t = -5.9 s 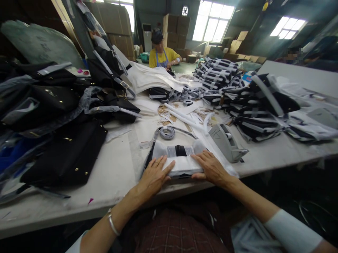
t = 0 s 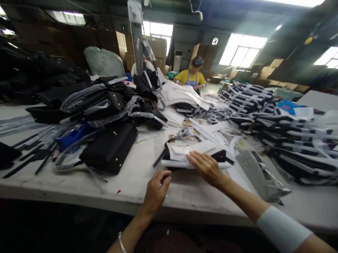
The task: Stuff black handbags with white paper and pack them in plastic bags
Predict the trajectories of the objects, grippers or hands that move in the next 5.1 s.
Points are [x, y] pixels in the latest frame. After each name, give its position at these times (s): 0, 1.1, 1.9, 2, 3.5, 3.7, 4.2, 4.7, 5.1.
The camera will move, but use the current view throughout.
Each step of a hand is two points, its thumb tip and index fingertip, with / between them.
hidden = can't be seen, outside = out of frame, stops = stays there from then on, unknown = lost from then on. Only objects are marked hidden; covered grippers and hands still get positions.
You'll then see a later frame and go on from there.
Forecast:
black handbag wrapped in white paper: [193, 155] [192, 166] stops
left hand: [169, 177]/[171, 174] [179, 178]/[183, 167] [179, 172]/[182, 163] [181, 171]/[182, 166] [181, 172]/[182, 166] [181, 171]/[185, 165] [186, 193]/[186, 173] [182, 178]/[184, 167] [180, 176]/[186, 172]
right hand: [197, 163]/[187, 157] [191, 171]/[188, 160] [187, 173]/[184, 165] [187, 173]/[184, 164] [205, 199]/[200, 192] [202, 172]/[199, 173] [191, 184]/[183, 173] [189, 176]/[187, 175] [196, 190]/[194, 190]

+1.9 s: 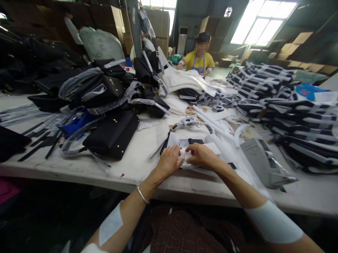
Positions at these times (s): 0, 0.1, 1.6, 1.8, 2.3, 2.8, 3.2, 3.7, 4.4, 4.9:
left hand: [180, 159]/[183, 151] [182, 158]/[183, 153] [182, 159]/[183, 153] [182, 158]/[187, 153] [186, 179]/[187, 160] [183, 164]/[185, 155] [181, 163]/[187, 159] [180, 161]/[182, 147] [194, 168]/[199, 155] [197, 162]/[200, 155]
right hand: [188, 160]/[186, 153] [188, 160]/[185, 152] [205, 187]/[200, 179] [203, 160]/[200, 161] [192, 170]/[184, 160] [190, 163]/[187, 162] [196, 177]/[194, 176] [203, 187]/[197, 183] [209, 162]/[201, 155] [209, 174]/[200, 170]

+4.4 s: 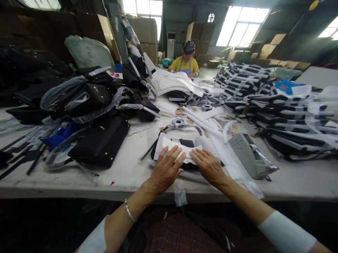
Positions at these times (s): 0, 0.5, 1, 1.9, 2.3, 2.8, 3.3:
left hand: [183, 168]/[186, 155] [187, 162]/[189, 154] [190, 159]/[193, 155] [193, 165]/[194, 157] [193, 161]/[193, 156] [190, 158]/[190, 151] [189, 161]/[191, 155]
right hand: [198, 161]/[190, 155] [197, 173]/[189, 169] [208, 173]/[204, 166] [204, 164]/[195, 158] [201, 163]/[194, 155] [197, 153]/[194, 152] [198, 153]/[197, 147]

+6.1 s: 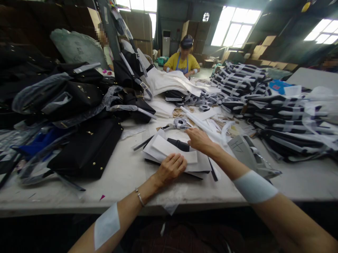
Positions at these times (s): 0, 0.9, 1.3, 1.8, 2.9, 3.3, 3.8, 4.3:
black handbag wrapped in white paper: [177, 154] [175, 154] [177, 153] [184, 157] [188, 157] [190, 156] [188, 152] [186, 153]
translucent white paper strip: [172, 204] [174, 201] [179, 200] [200, 206] [226, 207] [221, 208] [198, 198] [200, 201]
left hand: [183, 165]/[186, 162] [183, 167]/[186, 163] [183, 167]/[186, 162] [194, 172]/[199, 166] [196, 174]/[203, 163] [197, 174]/[203, 168] [197, 165]/[202, 158] [197, 168]/[201, 161]
right hand: [190, 141]/[186, 134] [190, 137]/[189, 138] [191, 149]/[187, 144] [192, 128]/[192, 131] [205, 170]/[201, 170] [231, 213]/[216, 202] [204, 201]/[192, 194] [207, 164]/[199, 157]

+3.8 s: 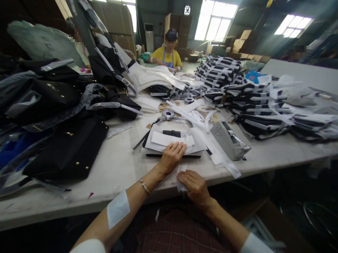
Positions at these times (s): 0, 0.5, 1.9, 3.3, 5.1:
black handbag wrapped in white paper: [173, 142] [171, 143] [174, 143] [174, 144] [175, 113]
translucent white paper strip: [182, 179] [182, 180] [184, 180] [184, 178] [180, 162]
left hand: [182, 152]/[186, 145] [182, 154]/[185, 147] [181, 155]/[184, 150] [180, 158]/[185, 153] [164, 123]/[163, 114]
right hand: [188, 181]/[178, 177] [190, 149]/[183, 144] [187, 107]/[188, 108] [192, 178]/[186, 171] [183, 166]/[177, 165]

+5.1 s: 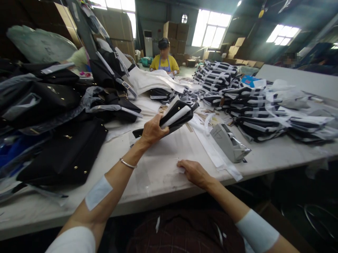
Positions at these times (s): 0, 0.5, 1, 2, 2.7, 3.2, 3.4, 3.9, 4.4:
black handbag wrapped in white paper: [176, 116] [175, 145] [177, 143] [176, 143] [176, 141] [177, 143] [175, 142] [173, 143] [172, 144]
translucent white paper strip: [181, 166] [198, 170] [192, 172] [189, 145] [184, 143] [186, 141] [185, 142] hidden hidden
left hand: [165, 126]/[163, 117] [184, 158]/[187, 155] [184, 157]/[189, 154] [187, 151]/[185, 154] [187, 153]/[190, 148] [191, 155]/[190, 149] [191, 157]/[190, 149] [192, 157]/[190, 150] [187, 158]/[187, 155]
right hand: [184, 169]/[179, 168] [200, 169]/[192, 167] [199, 172]/[189, 172] [187, 141]/[192, 147] [184, 142]/[186, 142] [183, 131]/[186, 130] [175, 126]/[175, 123] [172, 130]/[173, 127] [177, 142]/[173, 139]

